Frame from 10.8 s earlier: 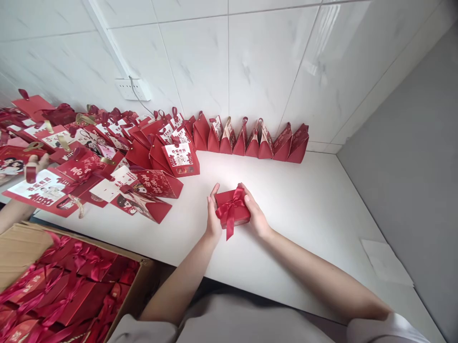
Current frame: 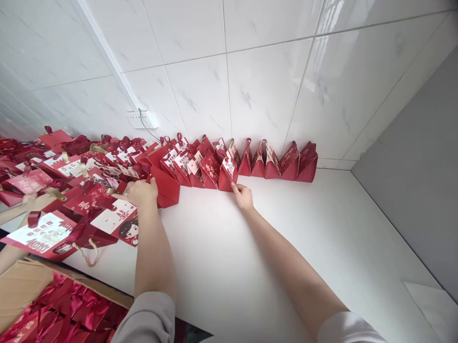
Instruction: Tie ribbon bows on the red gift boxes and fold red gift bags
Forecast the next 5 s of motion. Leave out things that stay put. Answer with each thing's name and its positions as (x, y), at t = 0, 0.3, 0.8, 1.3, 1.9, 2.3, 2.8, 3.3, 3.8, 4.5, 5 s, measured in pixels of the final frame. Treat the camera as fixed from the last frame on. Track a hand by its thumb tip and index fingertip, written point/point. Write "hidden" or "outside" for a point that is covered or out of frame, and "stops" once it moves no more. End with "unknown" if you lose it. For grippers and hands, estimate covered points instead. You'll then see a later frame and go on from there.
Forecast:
plain red gift bag: (145, 183) (183, 181) (252, 176) (242, 171) stops
red gift bag with small cartoon: (165, 189) (194, 198) (262, 188) (259, 174) (256, 215) (252, 216) (255, 214) (246, 222) (244, 226) (278, 188) (263, 183)
red and white gift bag with cartoon couple: (120, 221) (120, 221) (120, 221) (120, 221) (120, 221) (120, 221) (120, 221) (120, 221) (120, 221) (206, 209) (251, 212)
left hand: (160, 175)/(152, 177) (185, 188)/(181, 193) (266, 201)/(255, 176) (252, 200)/(249, 181) (248, 218)/(248, 207) (240, 211)/(244, 205) (238, 211)/(244, 203) (235, 211)/(233, 200) (180, 198)/(165, 191) (211, 223)/(209, 213) (250, 226)/(247, 213)
right hand: (234, 183)/(237, 195) (232, 198)/(233, 197) (260, 209)/(267, 190) (266, 186)/(265, 183) (275, 213)/(269, 213) (266, 221)/(262, 209) (267, 220)/(262, 212) (262, 230)/(256, 214) (259, 235)/(260, 219) (273, 201)/(286, 192) (262, 210)/(262, 198)

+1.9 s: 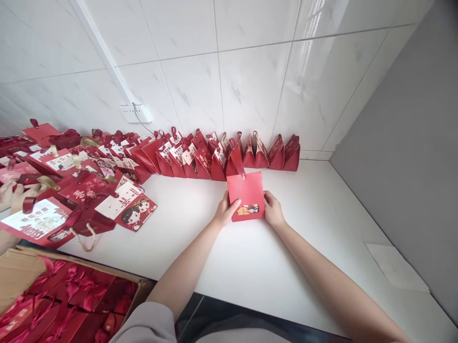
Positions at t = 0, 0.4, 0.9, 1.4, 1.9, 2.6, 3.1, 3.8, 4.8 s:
red gift bag with small cartoon: (245, 196) (242, 197) (245, 192) (238, 194) (235, 201) (265, 173) (251, 167) stops
red and white gift bag with cartoon couple: (128, 205) (128, 205) (128, 205) (128, 205) (128, 205) (200, 193) (241, 195) (242, 216) (242, 212)
left hand: (239, 199)/(239, 191) (231, 193)/(235, 190) (230, 194)/(235, 188) (227, 193)/(225, 185) (177, 180)/(163, 173) (205, 204)/(203, 198) (240, 206)/(238, 196) (240, 202)/(238, 204) (241, 200)/(237, 200)
right hand: (262, 195)/(258, 196) (254, 201)/(251, 193) (255, 200)/(251, 195) (250, 209)/(246, 197) (248, 214)/(249, 200) (261, 187)/(272, 179) (251, 192)/(251, 183) (243, 199)/(242, 195) (249, 199)/(239, 194)

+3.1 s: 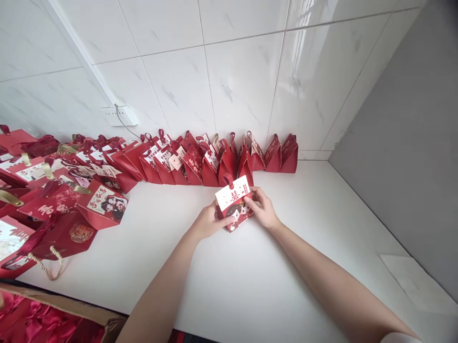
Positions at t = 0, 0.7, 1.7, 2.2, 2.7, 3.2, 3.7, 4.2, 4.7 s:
red and white gift bag with cartoon couple: (235, 204) (236, 233) (235, 228) (235, 227) (235, 227) (234, 228) (231, 206) (233, 199) (234, 199)
left hand: (234, 218)/(232, 206) (233, 215)/(231, 216) (234, 212)/(230, 212) (231, 210)/(230, 213) (232, 211)/(229, 213) (230, 210)/(228, 211) (216, 198)/(220, 196) (219, 192)/(230, 192) (218, 193)/(230, 192)
right hand: (246, 201)/(246, 190) (236, 212)/(235, 207) (243, 212)/(230, 206) (239, 210)/(238, 209) (239, 209)/(237, 210) (234, 212)/(234, 211) (240, 204)/(238, 198) (245, 202)/(237, 195) (244, 203)/(239, 197)

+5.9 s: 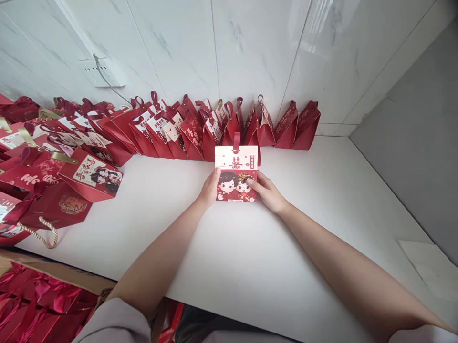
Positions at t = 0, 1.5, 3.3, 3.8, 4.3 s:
red and white gift bag with cartoon couple: (236, 174) (232, 172) (231, 163) (227, 175) (227, 174)
right hand: (248, 179)/(243, 173) (242, 194)/(239, 166) (244, 183)/(247, 163) (243, 185)/(240, 181) (241, 185)/(240, 182)

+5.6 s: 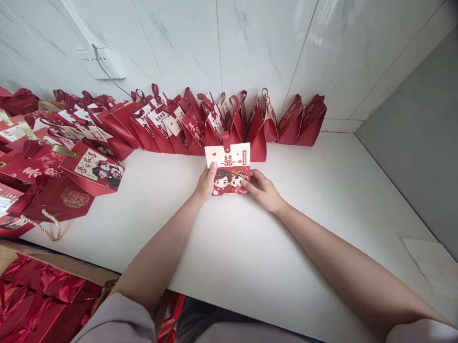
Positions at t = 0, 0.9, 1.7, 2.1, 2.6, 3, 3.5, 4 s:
red and white gift bag with cartoon couple: (230, 170) (229, 170) (229, 169) (229, 169) (229, 170) (229, 169) (219, 161) (228, 164)
left hand: (214, 161)/(223, 160) (214, 161)/(223, 159) (215, 161)/(224, 159) (215, 161)/(224, 159) (214, 161)/(223, 159) (215, 161)/(224, 160) (206, 157)/(219, 158) (213, 159)/(212, 152)
right hand: (243, 181)/(243, 179) (243, 181)/(243, 178) (243, 180)/(243, 179) (243, 181)/(243, 179) (243, 181)/(243, 179) (243, 180)/(243, 179) (245, 183)/(242, 168) (244, 183)/(253, 156)

